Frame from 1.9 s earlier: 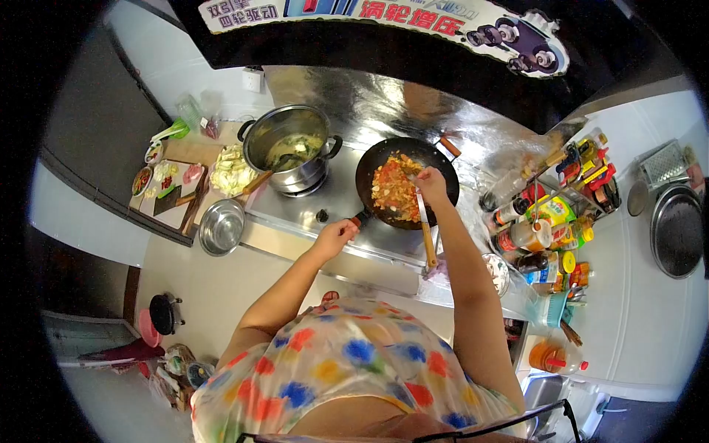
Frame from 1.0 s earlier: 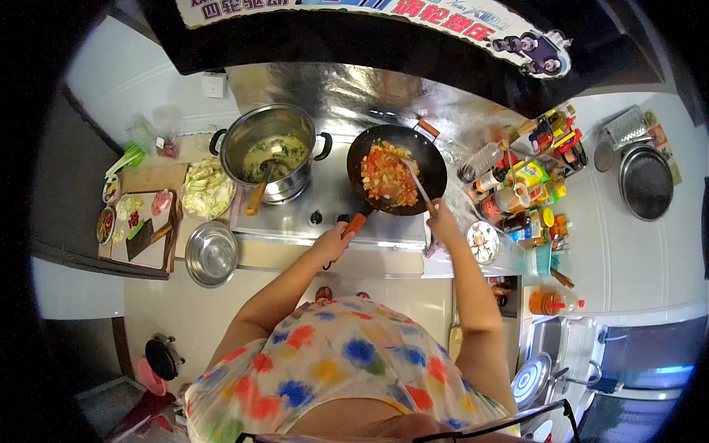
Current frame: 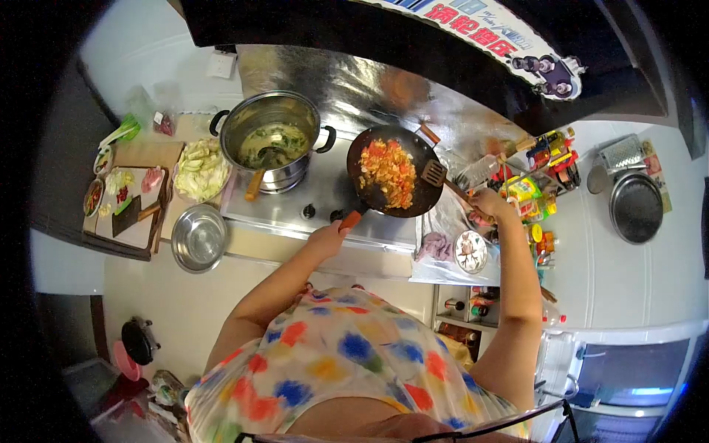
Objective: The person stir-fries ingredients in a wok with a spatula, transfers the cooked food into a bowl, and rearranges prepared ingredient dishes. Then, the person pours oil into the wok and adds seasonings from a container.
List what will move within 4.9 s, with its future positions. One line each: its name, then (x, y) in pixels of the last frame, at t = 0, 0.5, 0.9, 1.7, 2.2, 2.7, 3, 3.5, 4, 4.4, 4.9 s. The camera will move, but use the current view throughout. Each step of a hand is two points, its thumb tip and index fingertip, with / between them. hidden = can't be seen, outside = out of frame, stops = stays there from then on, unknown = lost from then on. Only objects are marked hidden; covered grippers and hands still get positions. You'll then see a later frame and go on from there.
slotted metal spatula with wooden handle: (456, 192) (420, 173) (433, 206) (458, 211) (457, 181) (428, 178) (434, 185) (421, 161) (434, 203) (427, 209) (437, 196)
right hand: (469, 200)/(471, 207) (427, 180)/(426, 176) (467, 226)/(453, 216) (488, 221)/(480, 216) (473, 187)/(480, 197) (437, 183)/(435, 185) (455, 197)/(448, 188) (435, 170)/(435, 168) (469, 223)/(453, 212) (450, 225)/(447, 223) (458, 208)/(455, 207)

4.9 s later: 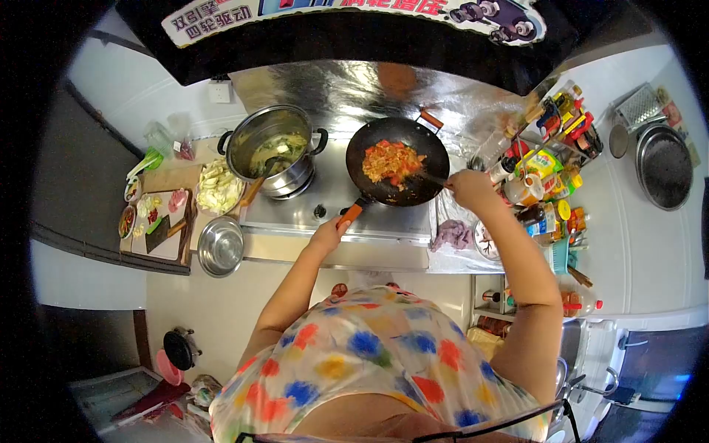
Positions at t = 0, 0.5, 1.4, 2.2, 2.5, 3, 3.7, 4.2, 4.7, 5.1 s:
slotted metal spatula with wooden handle: (434, 179) (458, 158) (432, 162) (421, 212) (421, 198) (425, 214) stops
white bowl with deer pattern: (484, 240) (484, 240) (484, 240) (484, 240) (484, 240) (503, 237) (542, 316) (581, 377) (600, 378) (607, 377)
left hand: (349, 223)/(344, 223) (349, 223)/(345, 221) (349, 223)/(344, 221) (349, 223)/(345, 223) (350, 225)/(344, 222) (426, 226)/(429, 221) (519, 298)/(511, 287) (573, 346)/(569, 347) (591, 352)/(588, 352) (597, 353)/(594, 353)
right hand: (453, 189)/(452, 188) (464, 160)/(478, 171) (438, 170)/(439, 165) (449, 248)/(445, 231) (435, 236)/(435, 218) (498, 255)/(500, 263) (525, 328)/(525, 327) (569, 393)/(566, 388) (583, 371)/(579, 372) (579, 370)/(574, 373)

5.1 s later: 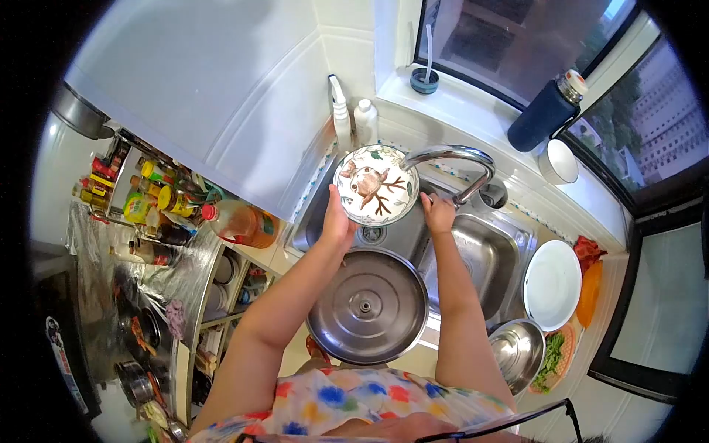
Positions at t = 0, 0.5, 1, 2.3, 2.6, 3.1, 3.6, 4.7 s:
white bowl with deer pattern: (376, 185) (374, 182) (343, 211) (120, 328) (120, 342) (117, 347) (133, 302) (159, 289)
left hand: (333, 186)/(353, 181) (332, 184)/(353, 179) (300, 215)/(325, 206) (139, 390)/(140, 385) (139, 388)/(140, 383) (134, 381)/(135, 376) (134, 371)/(136, 367) (137, 374)/(140, 371)
right hand: (423, 195)/(431, 203) (422, 196)/(431, 204) (421, 205)/(429, 197) (125, 327)/(124, 317) (126, 332)/(118, 328) (120, 335)/(112, 335) (139, 307)/(139, 299) (159, 322)/(155, 317)

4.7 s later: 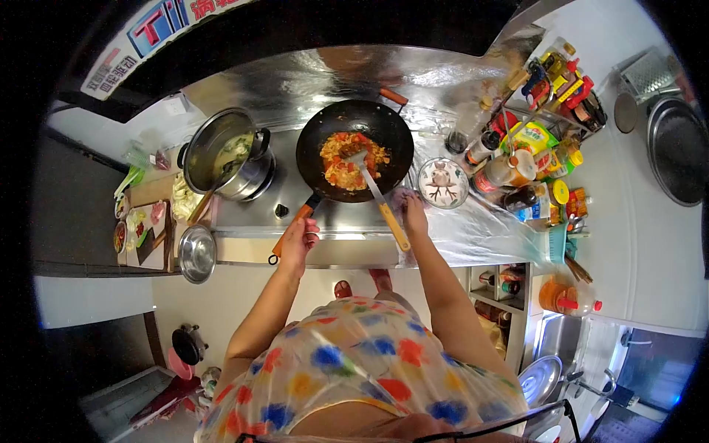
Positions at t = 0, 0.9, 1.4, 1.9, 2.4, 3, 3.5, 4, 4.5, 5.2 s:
slotted metal spatula with wooden handle: (380, 199) (380, 199) (380, 199) (380, 199) (380, 199) (369, 190) (350, 180) (401, 148) (341, 177) (373, 179)
purple cleaning cloth: (408, 203) (365, 236) (411, 254) (441, 241) (445, 234) stops
left hand: (300, 218)/(313, 221) (277, 244)/(289, 248) (288, 244)/(300, 247) (312, 232)/(321, 233) (296, 233)/(289, 221) (299, 228)/(292, 223) (299, 227)/(294, 227) stops
right hand: (404, 206)/(405, 195) (360, 250)/(358, 240) (413, 252)/(413, 248) (446, 230)/(446, 222) (406, 224)/(406, 216) (395, 223)/(394, 208) (365, 194)/(370, 190) (412, 154)/(413, 160) (369, 198)/(359, 185) (399, 197)/(391, 190)

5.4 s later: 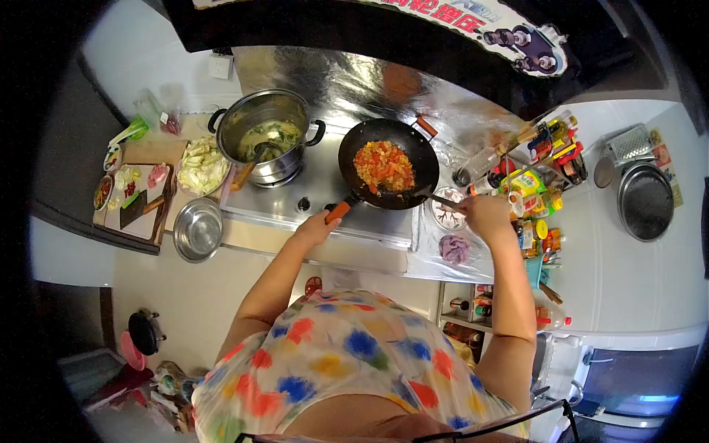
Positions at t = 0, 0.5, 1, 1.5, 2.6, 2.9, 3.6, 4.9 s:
slotted metal spatula with wooden handle: (443, 202) (450, 173) (414, 170) (409, 155) (419, 193) (399, 185) (402, 209) (399, 160)
right hand: (467, 211)/(462, 207) (463, 181)/(467, 190) (432, 183)/(433, 180) (426, 167)/(430, 171) (427, 207)/(429, 200) (409, 213)/(411, 199) (414, 243)/(416, 235) (413, 171)/(414, 166)

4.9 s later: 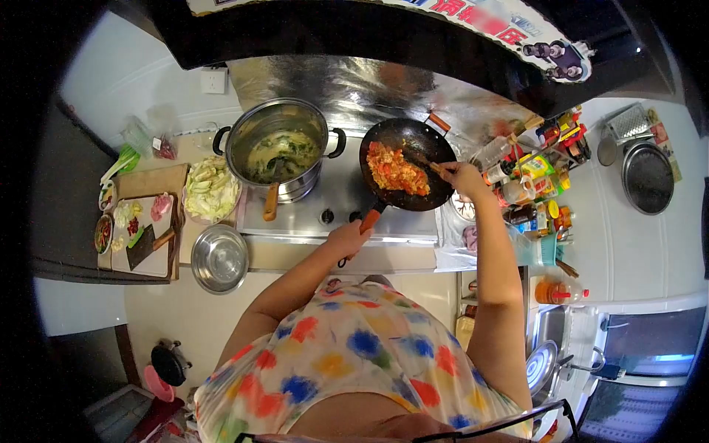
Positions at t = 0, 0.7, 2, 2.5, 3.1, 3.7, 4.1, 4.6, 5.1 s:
slotted metal spatula with wooden handle: (431, 165) (432, 202) (470, 209) (478, 170) (441, 185) (447, 195) (447, 195) (447, 195) hidden
white bowl with deer pattern: (463, 204) (463, 204) (463, 204) (463, 204) (463, 204) (465, 199) (495, 181) (453, 162) (422, 163)
left hand: (372, 233)/(361, 233) (373, 232)/(362, 234) (360, 207)/(352, 212) (373, 230)/(365, 213) (375, 228)/(363, 222) (418, 229)/(417, 222) (422, 239)/(420, 236) (412, 201)/(408, 194) (399, 170)/(402, 171)
right hand: (443, 174)/(442, 168) (453, 226)/(451, 216) (496, 230)/(489, 219) (496, 178)/(497, 177) (460, 193)/(454, 196) (472, 213)/(469, 217) (506, 199)/(505, 193) (483, 168)/(485, 168) (458, 176)/(450, 181)

